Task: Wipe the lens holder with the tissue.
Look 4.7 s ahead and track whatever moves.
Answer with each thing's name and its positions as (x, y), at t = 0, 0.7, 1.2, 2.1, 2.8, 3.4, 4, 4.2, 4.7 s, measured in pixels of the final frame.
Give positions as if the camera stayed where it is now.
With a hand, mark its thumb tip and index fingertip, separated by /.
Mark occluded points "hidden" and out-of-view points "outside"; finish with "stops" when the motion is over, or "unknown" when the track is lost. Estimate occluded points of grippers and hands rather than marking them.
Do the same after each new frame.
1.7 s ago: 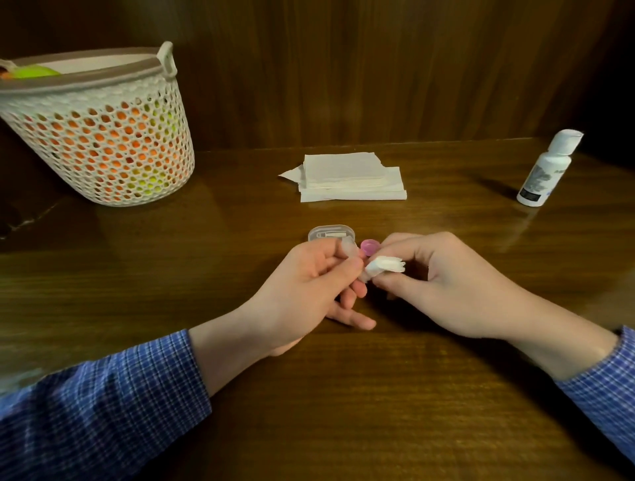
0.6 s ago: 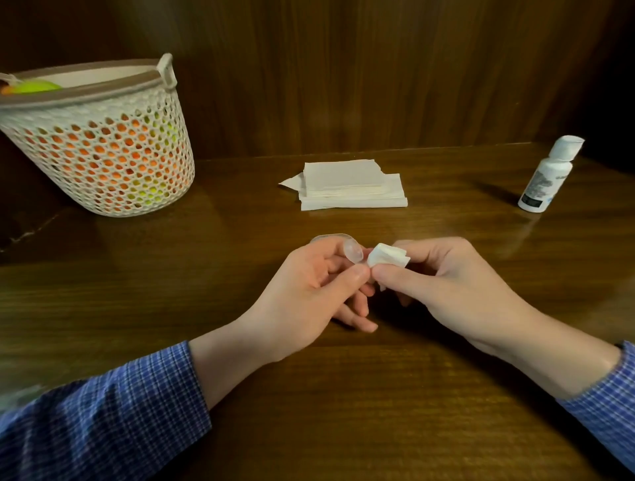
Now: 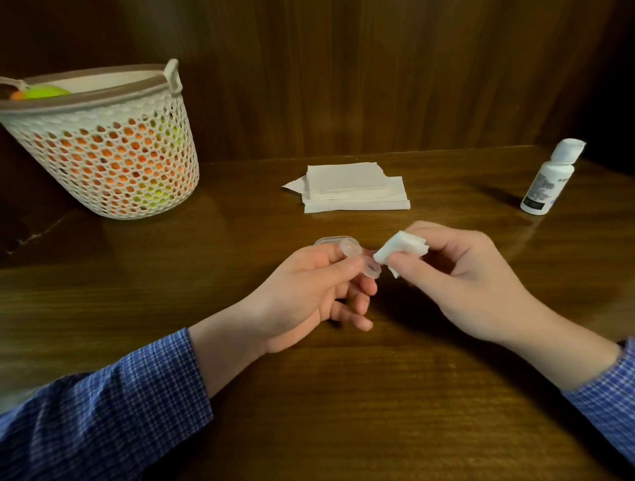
clear double-well lens holder: (360, 258) (364, 270) (360, 268) (372, 297) (368, 308) (372, 310) (379, 316) (385, 318) (384, 319)
small folded white tissue: (401, 249) (391, 272) (409, 241) (403, 273) (391, 284) (386, 278) (385, 284) (392, 286) (398, 291)
left hand: (362, 258)/(381, 272) (364, 276)/(380, 282) (370, 280)/(378, 271) (367, 311)/(370, 293) (368, 310)/(370, 302) (415, 317)/(367, 321) (382, 318)/(369, 305) (382, 318)/(365, 310) (382, 318)/(376, 312)
right hand: (391, 258)/(378, 264) (377, 282)/(363, 290) (398, 248)/(385, 257) (381, 284)/(374, 278) (377, 299)/(372, 311) (374, 287)/(371, 303) (368, 297)/(366, 310) (377, 296)/(371, 305) (381, 304)/(376, 313)

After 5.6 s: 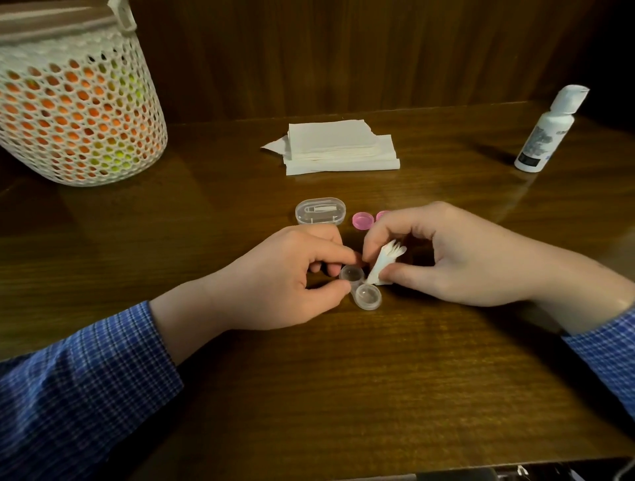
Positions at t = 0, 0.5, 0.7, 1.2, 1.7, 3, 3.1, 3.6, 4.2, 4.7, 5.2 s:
clear double-well lens holder: (360, 288) (363, 282) (364, 281) (365, 283) (358, 276) (358, 276) (359, 276) (361, 282) (307, 254) (301, 249) (294, 245)
small folded white tissue: (386, 261) (374, 257) (371, 265) (374, 267) (392, 250) (389, 246) (389, 252) (381, 251) (425, 201) (438, 185) (417, 190)
left hand: (345, 284)/(361, 278) (351, 282)/(353, 279) (351, 284)/(354, 281) (351, 285)/(354, 282) (352, 280)/(354, 270) (354, 277)/(360, 216) (354, 276)/(361, 216) (358, 277)/(367, 217) (313, 257)/(307, 218) (384, 238)/(380, 248) (410, 260)/(396, 260)
right hand: (377, 277)/(359, 266) (363, 269)/(356, 266) (360, 276)/(352, 275) (365, 281)/(357, 285) (376, 262)/(377, 274) (369, 260)/(356, 261) (370, 268)/(356, 270) (364, 267)/(359, 260) (403, 210)/(400, 205) (418, 193)/(416, 190) (394, 197)/(393, 196)

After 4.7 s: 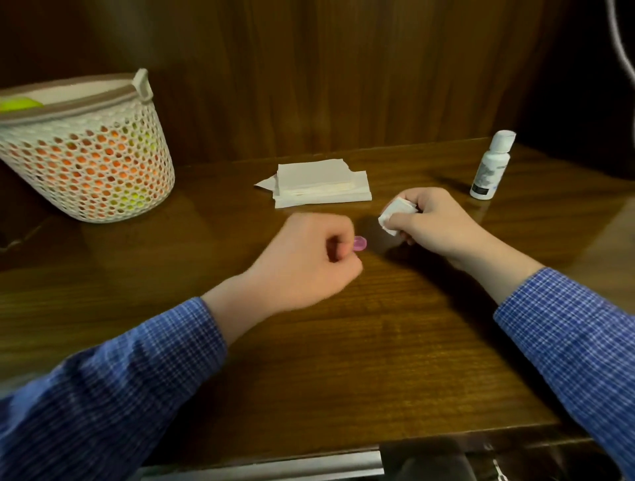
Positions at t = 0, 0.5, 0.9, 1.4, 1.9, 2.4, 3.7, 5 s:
small folded white tissue: (397, 213) (380, 218) (387, 212) (375, 222) (356, 228) (368, 217) (347, 238) (359, 249)
pink lens cap: (358, 243) (358, 243) (358, 243) (350, 239) (328, 241) (332, 249) (328, 240) (334, 245)
left hand: (349, 258)/(343, 266) (370, 276)/(359, 276) (364, 249)/(360, 209) (357, 247)/(349, 197) (324, 245)/(306, 213) (326, 243)/(341, 242) (321, 249)/(329, 230) (332, 252)/(351, 257)
right hand: (381, 220)/(380, 218) (362, 224)/(362, 223) (372, 215)/(373, 214) (359, 229)/(352, 226) (339, 237)/(332, 234) (349, 217)/(355, 218) (340, 250)/(324, 249) (333, 261)/(329, 257)

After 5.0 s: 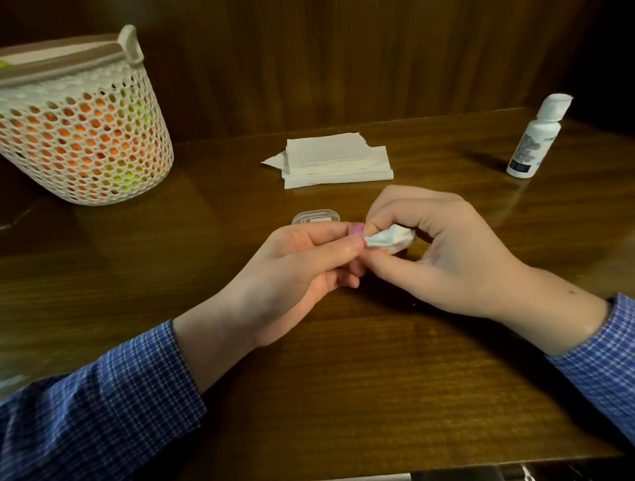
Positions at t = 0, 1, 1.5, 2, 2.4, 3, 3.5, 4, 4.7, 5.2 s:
small folded white tissue: (390, 238) (386, 238) (376, 249) (385, 232) (393, 224) (378, 230) (409, 189) (444, 160) (436, 163) (396, 203)
pink lens cap: (357, 233) (352, 233) (354, 235) (354, 231) (356, 238) (354, 235) (384, 269) (422, 245) (414, 240) (414, 240)
left hand: (357, 242)/(377, 247) (347, 246)/(369, 235) (343, 226)/(372, 250) (350, 243)/(375, 238) (353, 237)/(380, 241) (350, 254)/(362, 223) (381, 285)/(385, 261) (421, 242)/(411, 228) (370, 220)/(357, 215) (371, 234)/(378, 221)
right hand: (357, 253)/(353, 248) (358, 255)/(352, 251) (355, 252)/(351, 242) (361, 254)/(354, 252) (377, 230)/(363, 221) (364, 249)/(357, 258) (399, 204)/(394, 201) (434, 170)/(435, 168) (428, 172)/(431, 172) (382, 214)/(370, 214)

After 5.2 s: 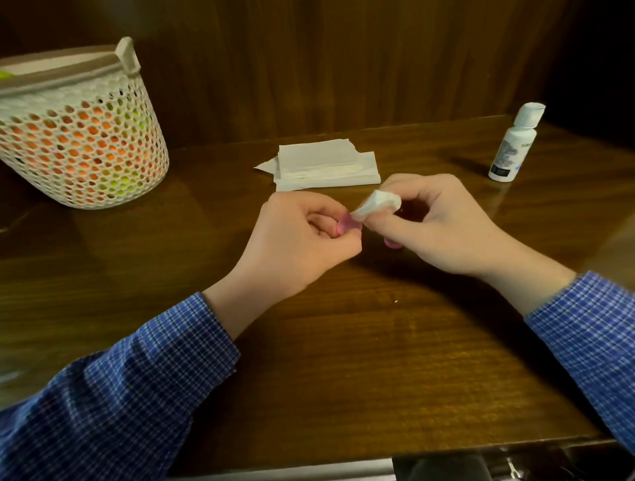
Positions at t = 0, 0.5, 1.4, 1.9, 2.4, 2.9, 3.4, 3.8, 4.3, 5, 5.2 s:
small folded white tissue: (377, 204) (385, 187) (378, 194) (384, 209) (387, 217) (386, 217) (389, 217) (382, 213) (386, 193) (381, 214) (375, 235)
pink lens cap: (348, 225) (353, 204) (354, 204) (355, 212) (361, 224) (363, 226) (358, 226) (354, 226) (361, 218) (356, 223) (355, 224)
left hand: (355, 234)/(361, 222) (349, 222)/(353, 193) (354, 220)/(355, 190) (354, 224)/(374, 223) (356, 215)/(381, 226) (358, 219)/(386, 224) (366, 217)/(385, 237) (358, 204)/(376, 237) (356, 212)/(378, 206) (351, 211)/(374, 216) (349, 208)/(371, 221)
right hand: (363, 215)/(353, 215) (368, 197)/(361, 190) (367, 215)/(350, 212) (357, 232)/(353, 226) (355, 234)/(357, 225) (357, 237)/(359, 229) (358, 230)/(366, 239) (364, 232)/(356, 227) (363, 218)/(360, 224) (366, 222)/(353, 217) (361, 240)/(351, 229)

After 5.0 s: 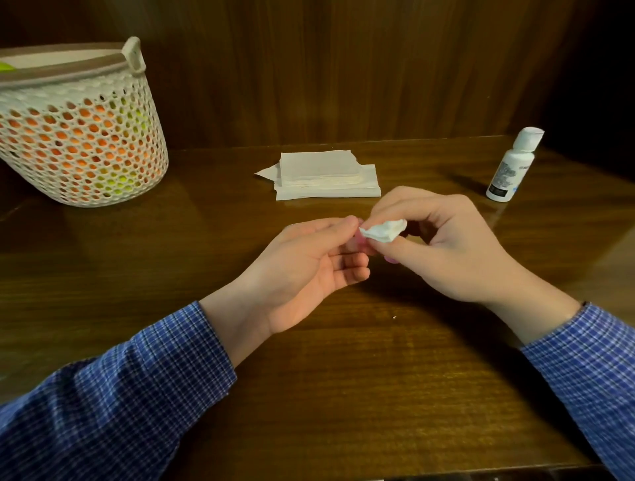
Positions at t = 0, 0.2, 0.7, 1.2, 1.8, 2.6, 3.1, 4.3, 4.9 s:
small folded white tissue: (384, 230) (378, 250) (390, 238) (389, 245) (380, 242) (388, 214) (390, 228) (430, 221) (420, 252)
pink lens cap: (358, 237) (357, 237) (363, 232) (363, 238) (355, 238) (361, 225) (366, 235) (367, 253) (361, 253)
left hand: (355, 225)/(377, 231) (352, 222)/(373, 235) (354, 225)/(376, 229) (358, 229)/(387, 243) (356, 221)/(372, 248) (358, 221)/(384, 228) (364, 249)/(369, 230) (372, 254)/(376, 241) (370, 252)/(360, 202)
right hand: (369, 237)/(356, 231) (363, 255)/(353, 243) (357, 244)/(359, 243) (356, 253)/(363, 251) (356, 252)/(355, 247) (376, 222)/(364, 213) (371, 243)/(363, 243) (423, 222)/(422, 206) (385, 256)/(390, 251)

